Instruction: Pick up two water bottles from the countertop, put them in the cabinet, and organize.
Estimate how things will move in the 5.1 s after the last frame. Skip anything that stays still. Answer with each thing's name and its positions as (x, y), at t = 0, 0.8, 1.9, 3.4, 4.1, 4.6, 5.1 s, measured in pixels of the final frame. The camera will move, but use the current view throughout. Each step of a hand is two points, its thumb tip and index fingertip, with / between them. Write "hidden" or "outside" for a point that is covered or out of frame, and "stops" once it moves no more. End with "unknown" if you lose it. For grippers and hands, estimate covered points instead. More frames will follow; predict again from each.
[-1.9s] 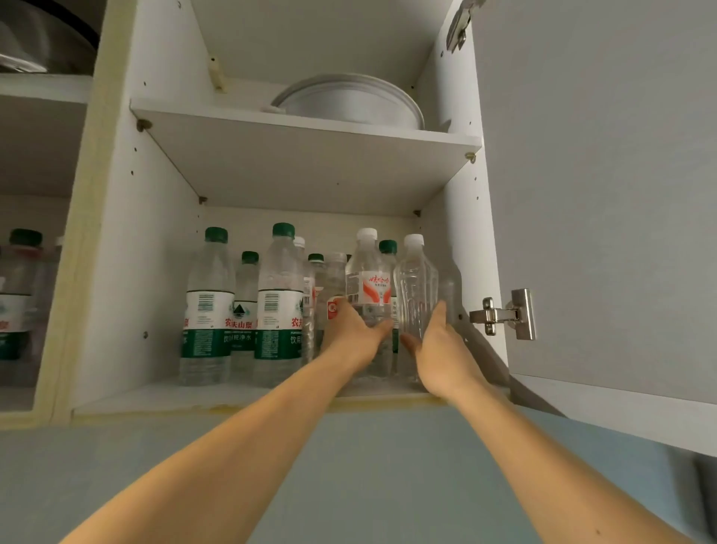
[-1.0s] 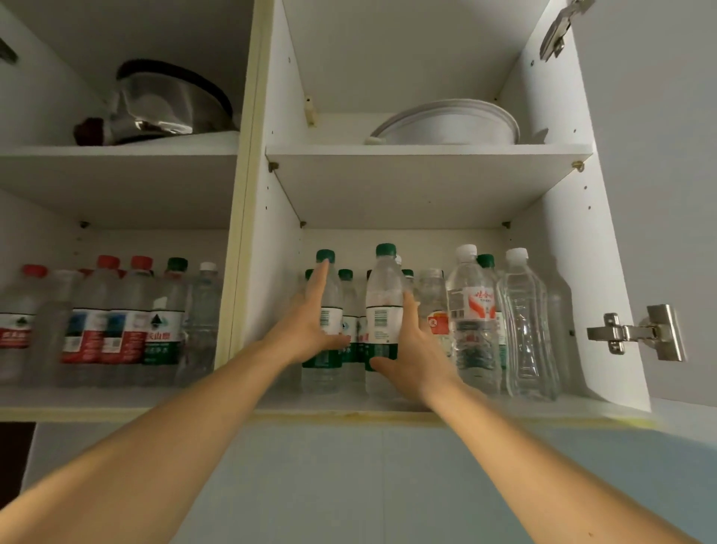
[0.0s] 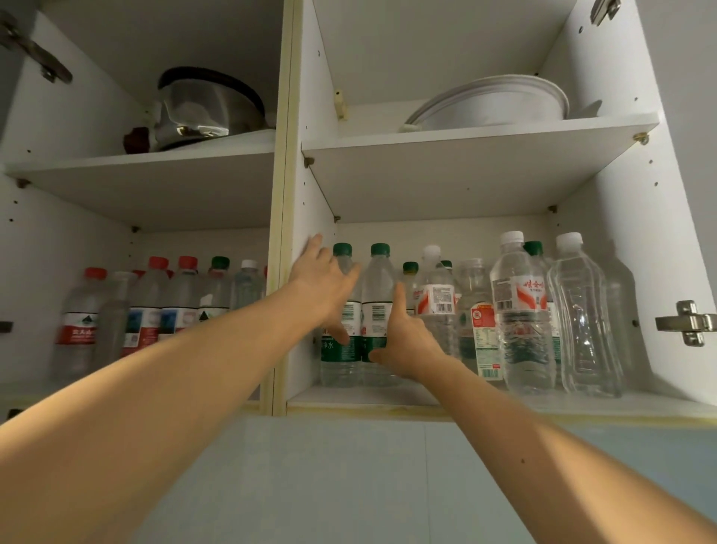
white-capped water bottle with red and white label: (435, 308) (435, 308) (435, 315) (417, 315) stops
small bottle with red and yellow label: (479, 323) (479, 323) (479, 323) (455, 324) (449, 324) stops
left hand: (353, 343)/(357, 255) (342, 337)/(351, 262) (472, 329)/(434, 261) (436, 309)/(418, 254) (439, 328)/(419, 260) (437, 325)/(419, 260) (441, 312)/(416, 258)
right hand: (370, 357)/(401, 279) (369, 353)/(386, 311) (524, 355)/(512, 289) (444, 352)/(444, 334) (441, 352)/(438, 338) (440, 351)/(439, 336) (442, 335)/(449, 323)

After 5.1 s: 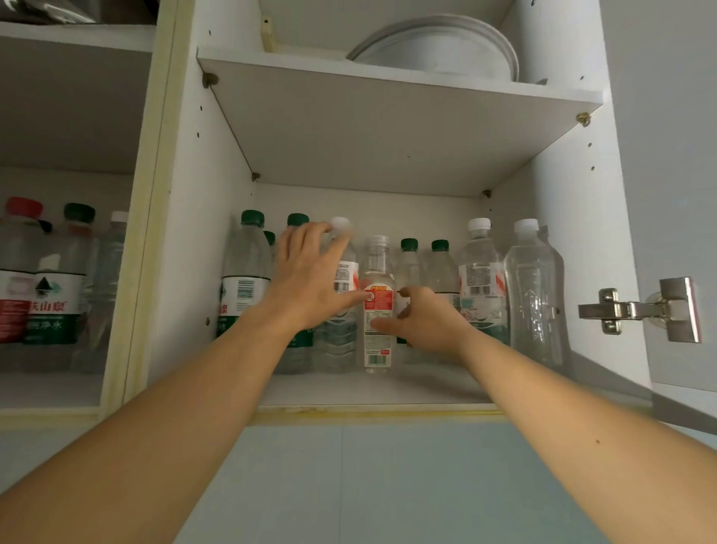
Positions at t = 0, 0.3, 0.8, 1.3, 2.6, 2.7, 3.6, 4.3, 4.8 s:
white-capped water bottle with red and white label: (483, 290) (483, 290) (492, 294) (482, 294) (424, 300) (419, 299) (417, 305) (417, 298) (417, 298)
clear unlabeled bottle with white cap: (533, 294) (533, 294) (544, 299) (528, 295) (472, 301) (468, 301) (461, 303) stops
left hand: (370, 292)/(346, 227) (406, 269)/(379, 218) (488, 293)/(434, 252) (494, 310)/(489, 290) (430, 286)/(436, 243) (423, 285)/(432, 242) (475, 310)/(455, 235) (472, 315)/(459, 241) (471, 326)/(464, 248)
right hand: (368, 318)/(378, 305) (483, 284)/(479, 270) (512, 326)/(555, 274) (508, 332)/(543, 285) (453, 331)/(473, 325) (448, 330)/(464, 324) (494, 236)/(506, 233) (468, 255)/(485, 253) (484, 248)/(503, 252)

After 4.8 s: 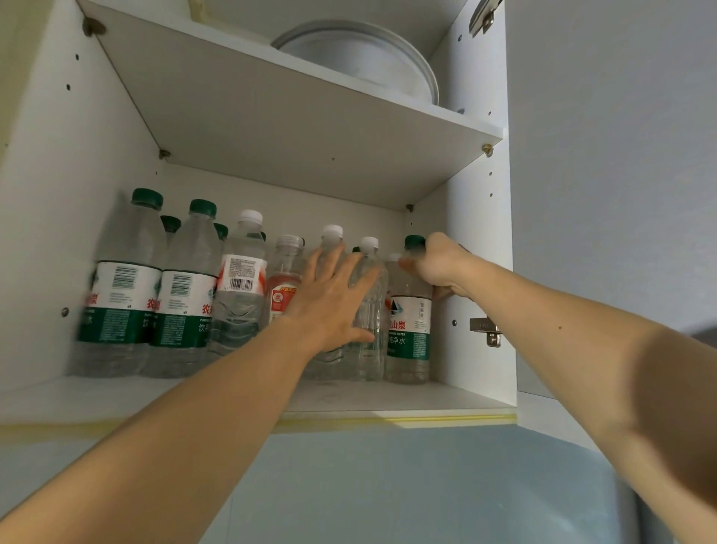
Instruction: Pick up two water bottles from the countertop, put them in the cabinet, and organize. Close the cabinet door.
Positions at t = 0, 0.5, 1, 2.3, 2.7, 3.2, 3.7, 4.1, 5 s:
grey cabinet door: (616, 185) (616, 185) (616, 185) outside hidden hidden hidden outside (287, 61)
left hand: (376, 334)/(376, 256) (376, 337)/(377, 258) (401, 285)/(384, 231) unknown
right hand: (396, 259)/(413, 264) (396, 258)/(414, 255) (487, 260)/(483, 227) unknown

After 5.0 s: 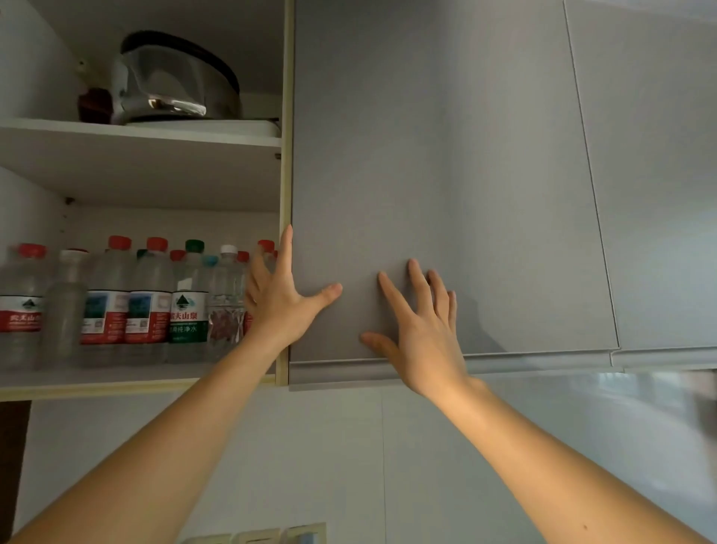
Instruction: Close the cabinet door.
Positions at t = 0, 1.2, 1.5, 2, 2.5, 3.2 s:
grey cabinet door: (446, 179) hidden hidden (435, 167) stops
grey cabinet door: outside outside hidden outside (37, 123) (100, 156)

